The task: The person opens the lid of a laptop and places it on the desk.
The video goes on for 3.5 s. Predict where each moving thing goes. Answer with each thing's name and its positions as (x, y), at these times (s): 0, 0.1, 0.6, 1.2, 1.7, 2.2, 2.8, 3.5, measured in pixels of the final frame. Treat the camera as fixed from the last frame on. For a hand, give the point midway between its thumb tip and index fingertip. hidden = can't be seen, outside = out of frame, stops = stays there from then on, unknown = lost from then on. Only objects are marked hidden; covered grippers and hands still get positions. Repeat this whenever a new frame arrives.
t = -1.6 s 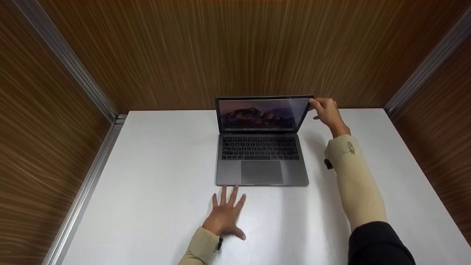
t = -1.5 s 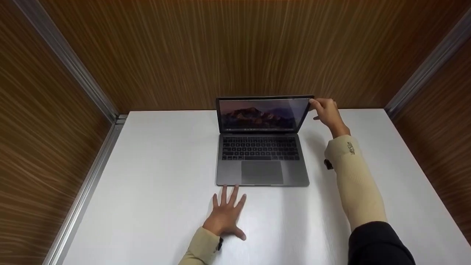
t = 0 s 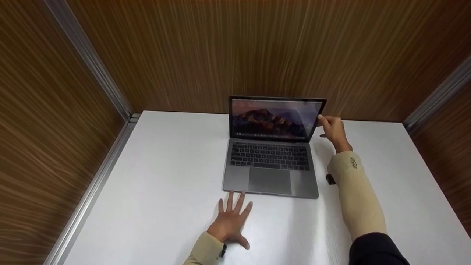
right hand: (322, 118) (322, 119) (317, 126) (316, 131) (315, 130) (315, 136) (315, 152) (316, 160)

